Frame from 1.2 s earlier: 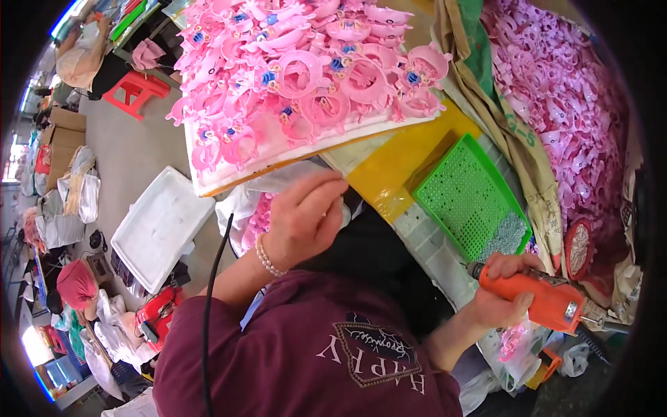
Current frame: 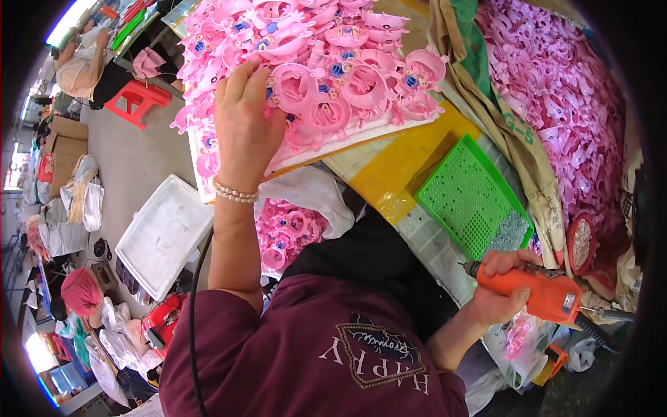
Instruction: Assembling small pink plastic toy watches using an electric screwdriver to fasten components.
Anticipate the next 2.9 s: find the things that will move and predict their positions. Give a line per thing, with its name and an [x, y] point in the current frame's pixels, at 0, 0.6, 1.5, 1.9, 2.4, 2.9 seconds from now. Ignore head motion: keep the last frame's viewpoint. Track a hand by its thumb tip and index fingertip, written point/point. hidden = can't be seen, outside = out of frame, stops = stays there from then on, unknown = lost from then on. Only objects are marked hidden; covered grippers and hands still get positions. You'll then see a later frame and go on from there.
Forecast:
orange electric screwdriver: [532, 292] [532, 291] [535, 261] [533, 259] [528, 263] [527, 261]
pink plastic toy watch: [290, 88] [291, 88] [418, 249] [425, 238] [428, 239] [424, 245]
left hand: [272, 101]/[271, 67] [264, 97]/[267, 64] [414, 279]/[426, 243] [420, 263]/[424, 229] [426, 251]/[427, 219] [426, 260]/[429, 229]
right hand: [526, 296]/[533, 248] [529, 294]/[533, 246] [561, 284]/[542, 224] [551, 279]/[530, 219] [542, 290]/[528, 224] [542, 278]/[526, 220]

